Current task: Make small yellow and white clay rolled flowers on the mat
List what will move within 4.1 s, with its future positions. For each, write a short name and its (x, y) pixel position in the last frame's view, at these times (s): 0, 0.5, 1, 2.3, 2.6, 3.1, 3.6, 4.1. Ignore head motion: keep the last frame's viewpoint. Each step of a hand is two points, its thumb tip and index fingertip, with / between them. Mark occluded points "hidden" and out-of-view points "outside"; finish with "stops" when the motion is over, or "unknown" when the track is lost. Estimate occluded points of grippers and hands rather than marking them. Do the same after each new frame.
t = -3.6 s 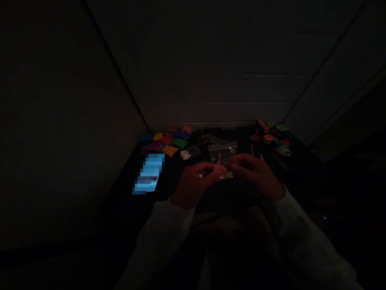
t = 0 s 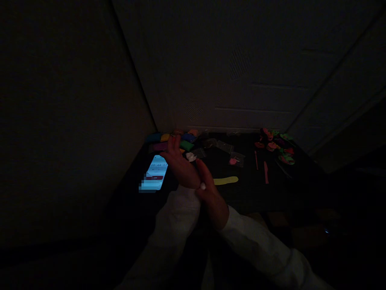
small white clay piece: (203, 186) (232, 182) (250, 180) (245, 187) stops
flat yellow clay strip: (225, 180) (226, 180) (226, 180) (222, 178) (218, 178) (215, 178) stops
left hand: (161, 154)/(171, 137) (215, 179)/(215, 174) (214, 184)/(215, 178) (208, 178)/(208, 175) (204, 175)/(205, 172) (198, 166)/(196, 159) (185, 160)/(179, 150) (192, 162)/(187, 153)
right hand: (195, 188)/(198, 162) (250, 181)/(246, 171) (248, 183)/(249, 176) (246, 192)/(244, 186) (244, 192)/(242, 190) unknown

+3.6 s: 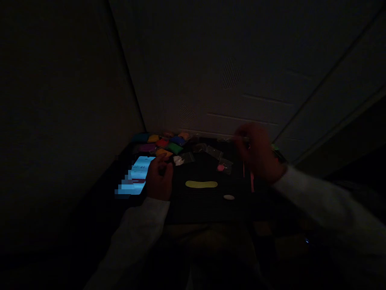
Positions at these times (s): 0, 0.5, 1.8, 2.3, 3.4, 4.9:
left hand: (171, 164)/(165, 153) (177, 166)/(174, 156) (181, 170)/(180, 161) (181, 171)/(181, 162) (184, 172)/(184, 163) (176, 174)/(177, 166)
right hand: (223, 163)/(225, 153) (210, 180)/(211, 177) (205, 186)/(209, 176) (220, 169)/(218, 163) (207, 182)/(208, 173) (185, 192)/(188, 188)

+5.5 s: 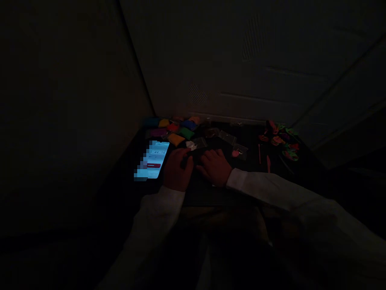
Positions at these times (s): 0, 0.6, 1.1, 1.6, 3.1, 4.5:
left hand: (191, 157)/(191, 149) (190, 158)/(190, 149) (189, 158)/(189, 149) (188, 157)/(188, 148) (182, 159)/(181, 149) (181, 159)/(181, 150)
right hand: (198, 171)/(201, 165) (193, 178)/(198, 169) (191, 173)/(196, 164) (186, 181)/(191, 170) (215, 189)/(213, 183) (187, 178)/(189, 168)

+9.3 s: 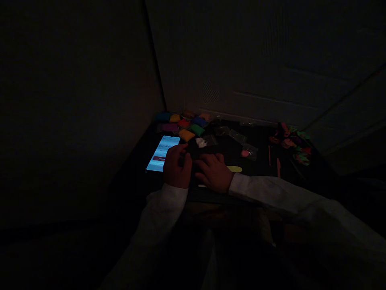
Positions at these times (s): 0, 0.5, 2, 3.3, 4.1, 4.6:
small white clay piece: (204, 186) hidden hidden (211, 188) (228, 186) (224, 185)
left hand: (187, 155)/(188, 146) (187, 155)/(188, 146) (180, 152)/(178, 144) (182, 156)/(181, 148) (216, 185)/(220, 182) (204, 166)/(204, 156)
right hand: (196, 176)/(195, 163) (193, 185)/(192, 169) (187, 177)/(188, 164) (211, 169)/(206, 156) (242, 192)/(237, 185) (228, 161)/(226, 157)

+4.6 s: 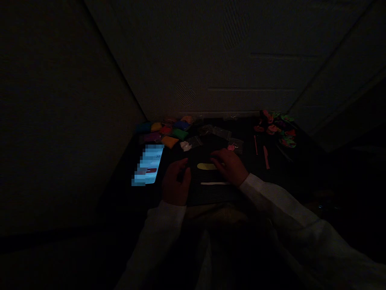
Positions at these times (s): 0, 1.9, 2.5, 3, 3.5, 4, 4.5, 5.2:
left hand: (189, 170)/(187, 160) (181, 168)/(180, 159) stops
right hand: (212, 160)/(211, 155) (198, 145)/(200, 138) (184, 178)/(188, 174) (184, 178)/(188, 173) (182, 177)/(188, 170) (189, 172)/(194, 166) (195, 164)/(196, 158) (187, 178)/(190, 170)

